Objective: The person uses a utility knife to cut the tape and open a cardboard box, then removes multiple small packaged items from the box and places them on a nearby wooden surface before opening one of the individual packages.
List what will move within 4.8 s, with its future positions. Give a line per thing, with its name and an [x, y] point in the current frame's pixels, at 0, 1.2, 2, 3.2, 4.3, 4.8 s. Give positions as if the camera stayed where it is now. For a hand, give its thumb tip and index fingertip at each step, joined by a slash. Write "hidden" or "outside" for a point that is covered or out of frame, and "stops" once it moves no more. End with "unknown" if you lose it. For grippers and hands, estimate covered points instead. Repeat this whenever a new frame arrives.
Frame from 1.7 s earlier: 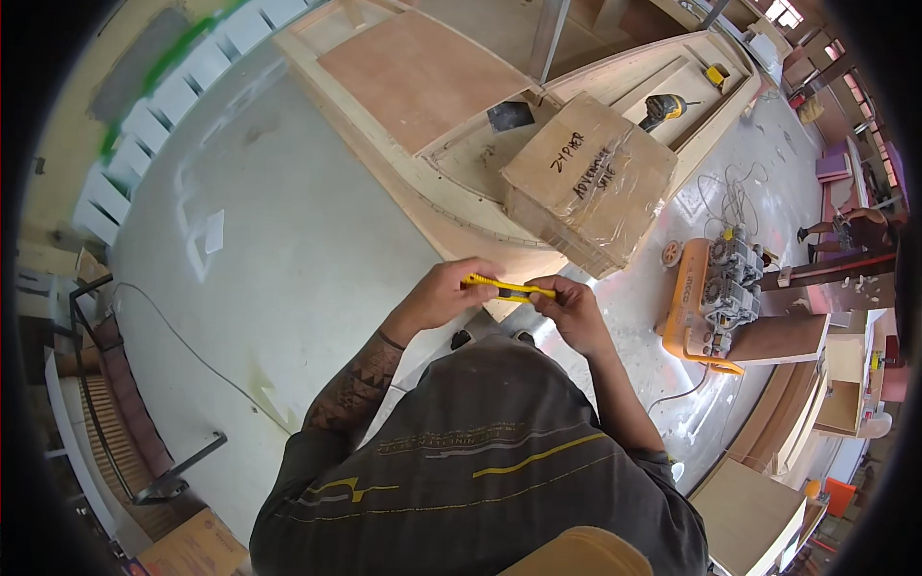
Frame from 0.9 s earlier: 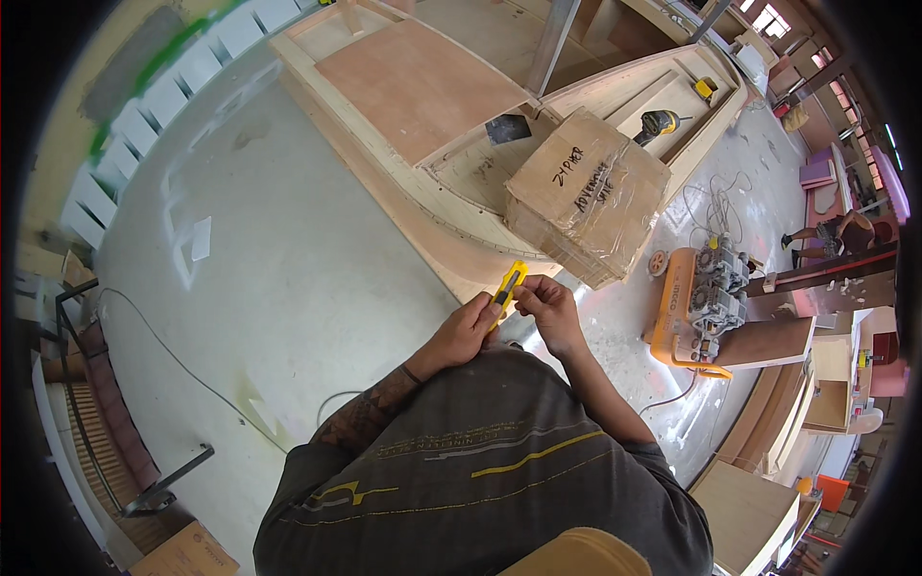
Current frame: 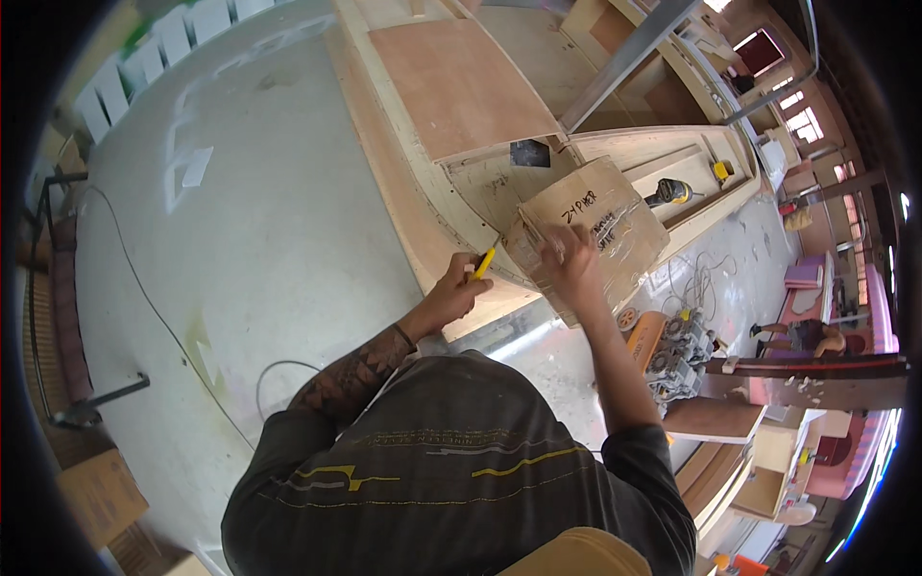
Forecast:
yellow utility knife: [484, 264] [539, 283] [529, 276] [580, 352] [515, 197] [615, 293]
left hand: [487, 272]/[485, 271] [543, 281]/[538, 292] [535, 276]/[534, 287] [585, 355]/[583, 364] [527, 211]/[517, 204] [591, 305]/[620, 268]
right hand: [545, 246]/[548, 231] [533, 214]/[529, 202] [538, 224]/[522, 196] [533, 235]/[523, 202] [556, 296]/[562, 287] [622, 290]/[603, 281]

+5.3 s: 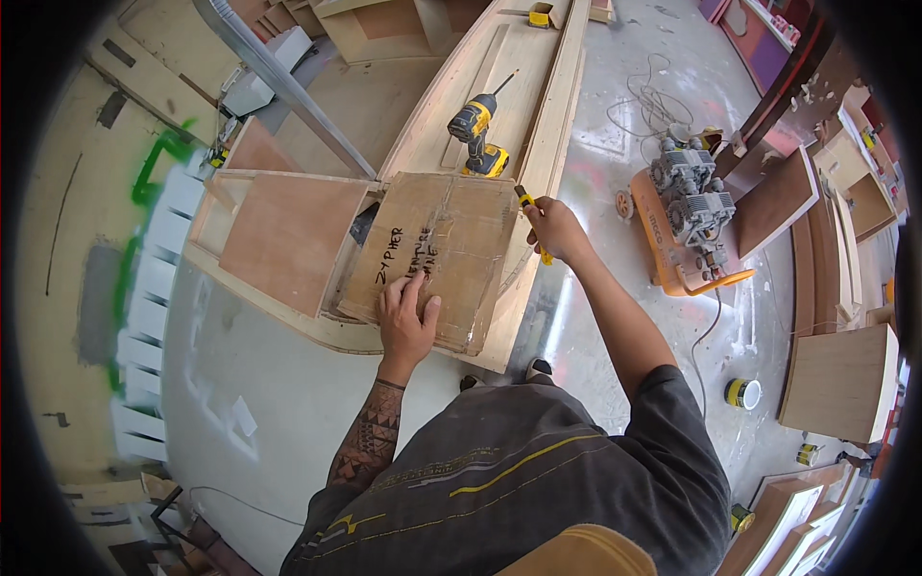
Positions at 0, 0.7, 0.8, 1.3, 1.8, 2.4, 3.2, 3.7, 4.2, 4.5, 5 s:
yellow utility knife: [534, 223] [536, 262] [537, 268] [536, 242] [534, 258] [520, 316] [514, 331] [513, 327] [503, 350] [496, 387] [517, 372]
cardboard box with handwriting: [432, 259] [426, 264] [428, 264] [423, 265] [419, 267] [420, 268] [417, 270] [413, 272] [414, 272] [412, 271] [408, 277]
left hand: [436, 301]/[421, 273] [442, 300]/[424, 270] [444, 300]/[424, 267] [446, 309]/[430, 273] [449, 311]/[432, 272] [445, 306]/[430, 268] [439, 306]/[427, 269] [439, 305]/[425, 268] [439, 305]/[426, 268] [437, 303]/[426, 267] [439, 334]/[437, 293]
right hand: [528, 205]/[529, 215] [525, 250]/[535, 259] [525, 256]/[535, 266] [529, 225]/[533, 237] [524, 240]/[532, 257] [509, 303]/[520, 316] [509, 318]/[514, 318] [506, 312]/[512, 314] [497, 337]/[502, 345] [487, 377]/[493, 381] [507, 361]/[514, 356]

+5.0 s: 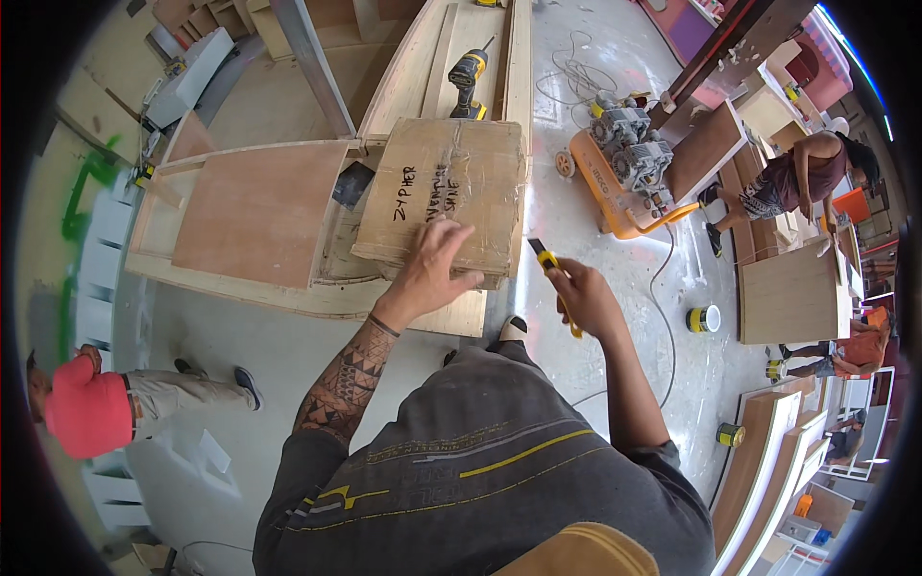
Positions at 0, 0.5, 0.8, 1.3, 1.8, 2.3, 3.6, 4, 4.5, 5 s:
yellow utility knife: [556, 285] [529, 293] [498, 342] [558, 269] [520, 128] [533, 163] [508, 150] [539, 179] [555, 158] [532, 153]
cardboard box with handwriting: [442, 202] [441, 199] [445, 199] [438, 195] [437, 204] [439, 217] [443, 218] [442, 223] [449, 212] [447, 217]
left hand: [469, 265]/[465, 221] [472, 268]/[472, 238] [468, 238]/[464, 231] [359, 164]/[376, 167] [412, 221]/[407, 225] [372, 268]/[388, 279] [347, 261]/[367, 281] [310, 242]/[328, 244] [275, 154]/[305, 153] [356, 229]/[360, 254]
right hand: [548, 273]/[545, 274] [524, 277]/[520, 279] [494, 329]/[494, 332] [546, 256]/[551, 263] [502, 134]/[514, 125] [511, 162]/[522, 156] [508, 152]/[504, 149] [541, 180]/[537, 177] [552, 154]/[549, 159] [519, 146]/[523, 131]

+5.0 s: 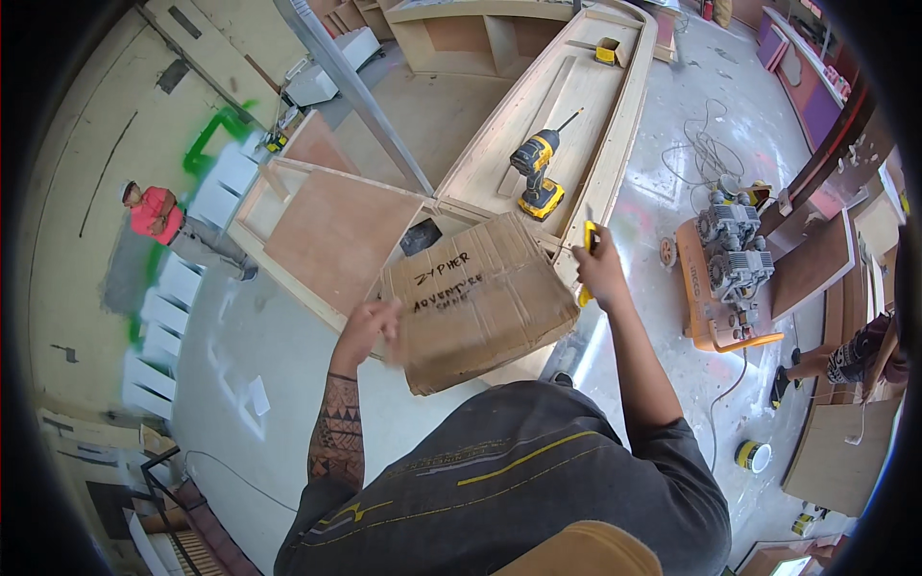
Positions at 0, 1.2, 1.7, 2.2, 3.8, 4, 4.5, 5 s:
yellow utility knife: [589, 256] [476, 200] [502, 204] [487, 172] [385, 239] [394, 222] [360, 288] [369, 238]
cardboard box with handwriting: [478, 302] [473, 299] [478, 304] [476, 304] [475, 310] [478, 298] [466, 284] [466, 286]
left hand: [390, 292]/[390, 312] [475, 209]/[481, 197] [507, 215]/[505, 206] [487, 197]/[491, 187] [402, 242]/[395, 235] [398, 226]/[393, 223] [353, 269]/[364, 272] [388, 236]/[373, 237]
right hand: [574, 247]/[588, 228] [523, 294]/[537, 279] [504, 292]/[505, 265] [510, 323]/[508, 286] [566, 293]/[549, 257] [559, 243]/[552, 224] [478, 184]/[510, 178] [483, 224]/[511, 201]

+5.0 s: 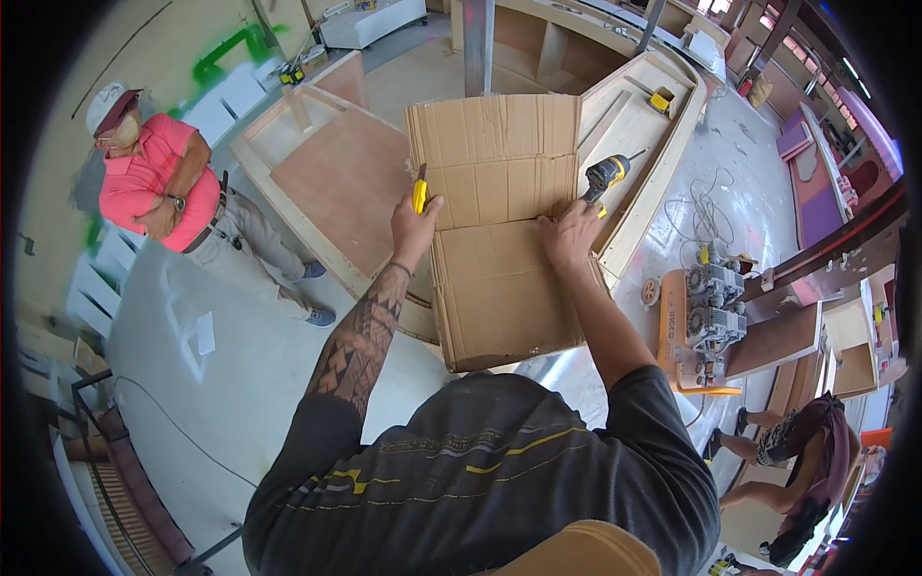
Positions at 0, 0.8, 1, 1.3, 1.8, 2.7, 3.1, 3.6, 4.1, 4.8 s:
yellow utility knife: [419, 196] [425, 187] [426, 189] [426, 189] [541, 268] [379, 357] [385, 367] [305, 367] [423, 296] [429, 304]
cardboard box with handwriting: [504, 274] [512, 274] [515, 278] [516, 297] [529, 334] [524, 306] [548, 302] [533, 305] [529, 306] [513, 299]
left hand: [442, 200]/[421, 196] [446, 187]/[431, 191] [446, 191]/[435, 194] [445, 190]/[434, 193] [541, 296]/[524, 229] [385, 328]/[385, 332] [382, 340]/[381, 353] [341, 347]/[311, 329] [461, 311]/[410, 296] [456, 325]/[424, 307]
right hand: [538, 220]/[569, 208] [510, 249]/[531, 221] [554, 278]/[562, 264] [656, 440]/[660, 429] [624, 482]/[637, 474] [542, 421]/[552, 398] [650, 430]/[654, 419] [567, 429]/[570, 393] [557, 366]/[579, 342] [512, 339]/[513, 292]

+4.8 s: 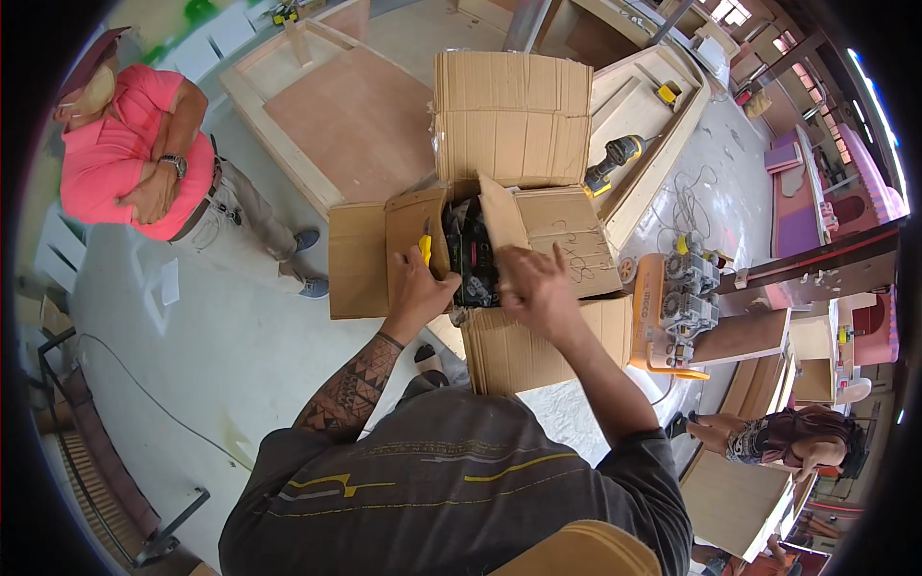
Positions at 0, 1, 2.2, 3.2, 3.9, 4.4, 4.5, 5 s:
yellow utility knife: [425, 252] [411, 252] [416, 251] [428, 221] [575, 281] [578, 295] [579, 300] [584, 284]
small black and green plastic packet: hidden [510, 263] [510, 263] [510, 263] [510, 263] [510, 263] [527, 238] [490, 226]
left hand: [452, 276]/[419, 255] [432, 267]/[407, 247] [428, 269]/[412, 259] [432, 231]/[421, 225] [565, 292]/[573, 254] [480, 246]/[455, 198] [476, 241]/[465, 200] [500, 251]/[484, 209]
right hand: [513, 293]/[520, 245] [646, 274]/[643, 269] [586, 279]/[598, 277] [577, 306]/[581, 321] [583, 272]/[557, 271] [580, 281]/[555, 293] [580, 284]/[556, 297] [571, 280]/[562, 296]

